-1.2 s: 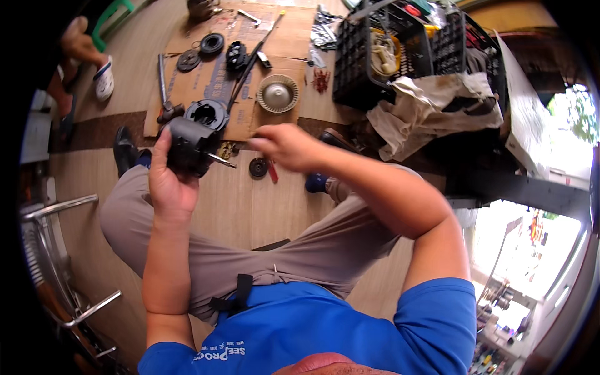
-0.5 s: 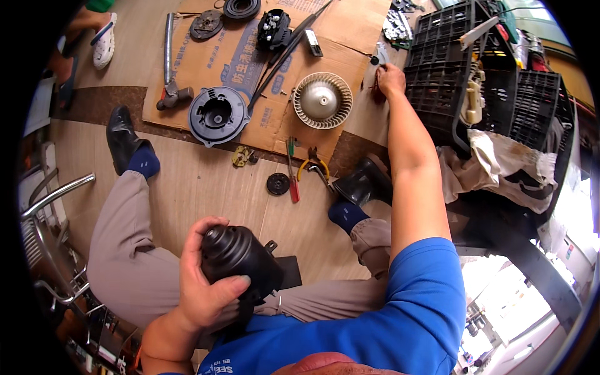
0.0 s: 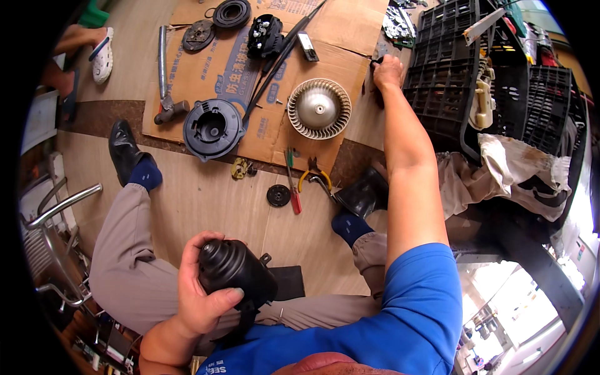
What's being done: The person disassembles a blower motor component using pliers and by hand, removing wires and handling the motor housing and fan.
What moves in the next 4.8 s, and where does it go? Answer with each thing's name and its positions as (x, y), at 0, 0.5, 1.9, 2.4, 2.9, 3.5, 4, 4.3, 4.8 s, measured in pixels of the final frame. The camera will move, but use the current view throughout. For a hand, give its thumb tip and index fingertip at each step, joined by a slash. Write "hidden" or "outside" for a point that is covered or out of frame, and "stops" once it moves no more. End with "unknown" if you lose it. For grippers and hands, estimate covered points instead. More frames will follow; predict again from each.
black cylindrical blower motor with shaft: (235, 273) (229, 272) (121, 284) (160, 278) (202, 272) (207, 276) (161, 191) (165, 180) (186, 222)
left hand: (237, 295)/(214, 232) (237, 288)/(213, 234) (77, 272)/(82, 265) (161, 329)/(116, 275) (225, 331)/(155, 293) (238, 347)/(149, 313) (106, 163)/(141, 152) (112, 157)/(157, 142) (129, 186)/(183, 192)
right hand: (375, 64)/(383, 60) (377, 66)/(383, 68) (247, 359)/(242, 333) (217, 292)/(219, 267) (241, 274)/(242, 275) (259, 265)/(249, 258) (221, 303)/(202, 264) (226, 288)/(213, 250) (216, 294)/(211, 245)

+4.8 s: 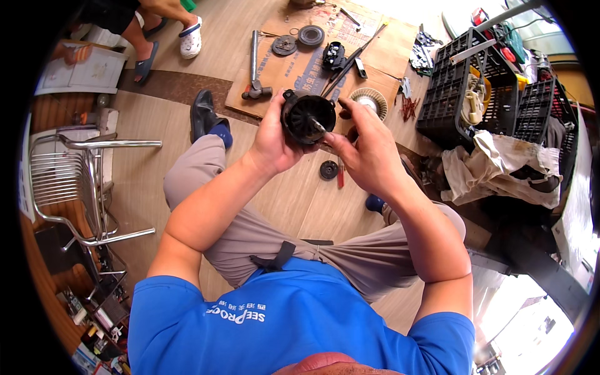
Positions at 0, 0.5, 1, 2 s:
black cylindrical blower motor with shaft: (308, 118) (320, 135) (322, 139) (322, 128)
left hand: (278, 93)/(318, 99) (293, 103)/(327, 111) (303, 104)/(331, 128) (316, 123)/(321, 103)
right hand: (333, 135)/(343, 105) (328, 132)/(331, 113) (325, 132)/(324, 123) (324, 121)/(329, 109)

